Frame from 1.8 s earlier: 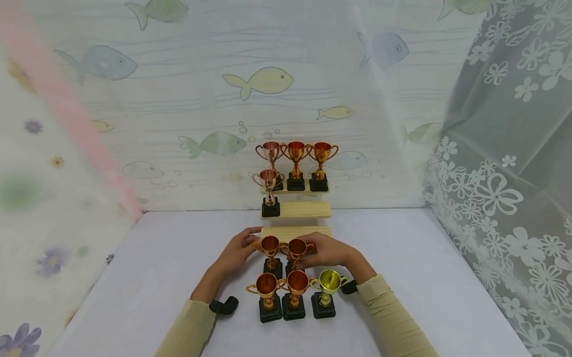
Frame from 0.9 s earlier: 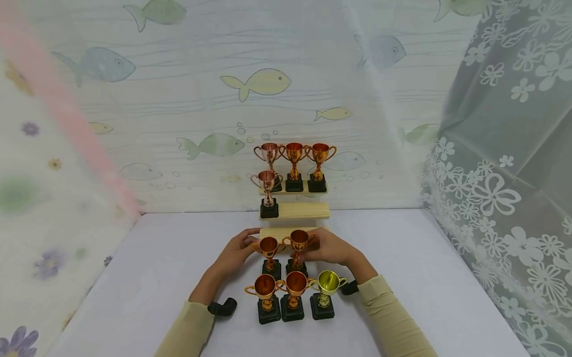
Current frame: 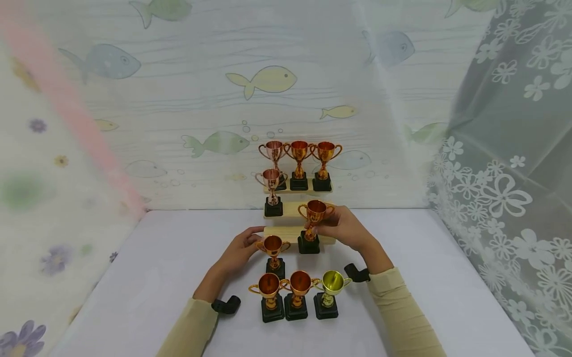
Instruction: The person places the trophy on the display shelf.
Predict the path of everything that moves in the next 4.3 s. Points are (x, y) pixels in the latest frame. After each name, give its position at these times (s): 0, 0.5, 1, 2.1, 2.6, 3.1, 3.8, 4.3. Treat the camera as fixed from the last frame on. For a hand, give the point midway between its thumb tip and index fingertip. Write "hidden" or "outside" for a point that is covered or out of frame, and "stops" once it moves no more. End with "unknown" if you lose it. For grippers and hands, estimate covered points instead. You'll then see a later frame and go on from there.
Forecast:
bronze trophy with black base: (312, 225) (309, 201) (303, 195) (299, 193) stops
right hand: (307, 226) (305, 203) (300, 197) (294, 196) (299, 197) (314, 210) (323, 258) (330, 289)

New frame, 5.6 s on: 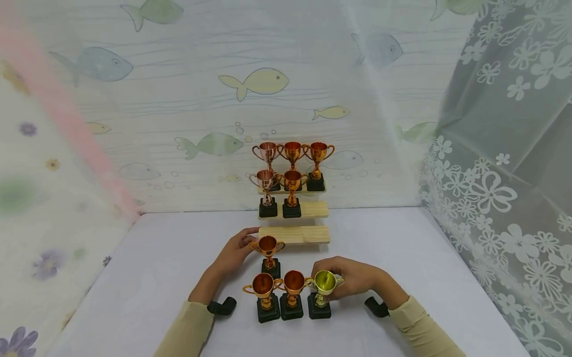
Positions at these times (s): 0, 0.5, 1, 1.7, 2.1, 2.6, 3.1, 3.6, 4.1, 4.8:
gold trophy with black base: (322, 294) (325, 289) (328, 276) (327, 250) (327, 224) (325, 204) (321, 197) (318, 195) stops
right hand: (316, 294) (318, 290) (323, 276) (323, 250) (323, 225) (322, 207) (319, 199) (315, 197) (313, 196) (323, 198)

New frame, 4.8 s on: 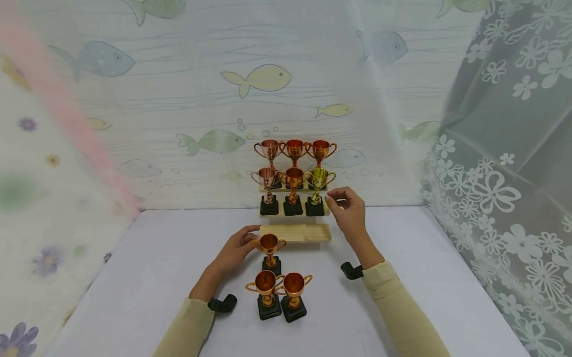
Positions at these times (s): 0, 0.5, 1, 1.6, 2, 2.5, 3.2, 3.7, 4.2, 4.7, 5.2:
bronze trophy with black base: (270, 255) (270, 255) (270, 255) (270, 255) (268, 255) (268, 255) (270, 248) (273, 233) (273, 225) (272, 221) (271, 219)
right hand: (325, 196) (312, 214) (284, 241) (270, 253) (267, 255) (267, 255) (267, 247) (271, 233) (271, 224) stops

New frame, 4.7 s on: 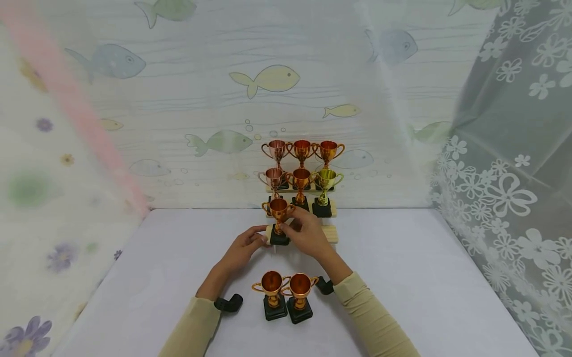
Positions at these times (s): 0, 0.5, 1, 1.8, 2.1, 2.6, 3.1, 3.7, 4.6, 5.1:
bronze trophy with black base: (300, 297) (300, 297) (300, 297) (300, 297) (300, 297) (300, 297) (300, 297) (307, 283) (311, 231) (305, 222)
right hand: (277, 223) (277, 225) (278, 228) (299, 242) (305, 260) (305, 299) (297, 300) (302, 285) (308, 236) (302, 226)

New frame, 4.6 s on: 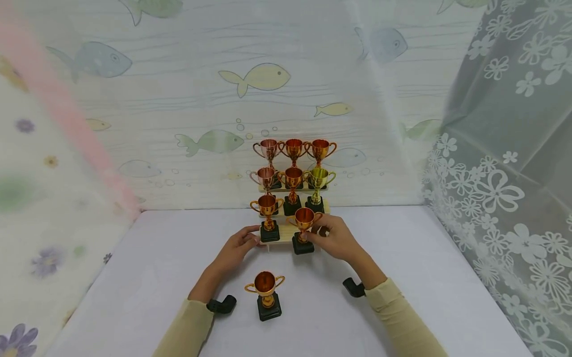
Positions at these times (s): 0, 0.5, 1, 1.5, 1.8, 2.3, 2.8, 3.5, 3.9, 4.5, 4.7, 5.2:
bronze trophy with black base: (304, 230) (299, 221) (295, 218) stops
bronze trophy with black base: (267, 296) (267, 296) (267, 296) (267, 296) (267, 296) (267, 296) (267, 296) (266, 294) (268, 292) (294, 254) (302, 244) (315, 228)
right hand: (301, 235) (295, 225) (290, 222) (290, 221) (294, 226) (278, 255) (269, 289) (262, 295) (265, 292) (289, 255) (299, 246) (311, 229)

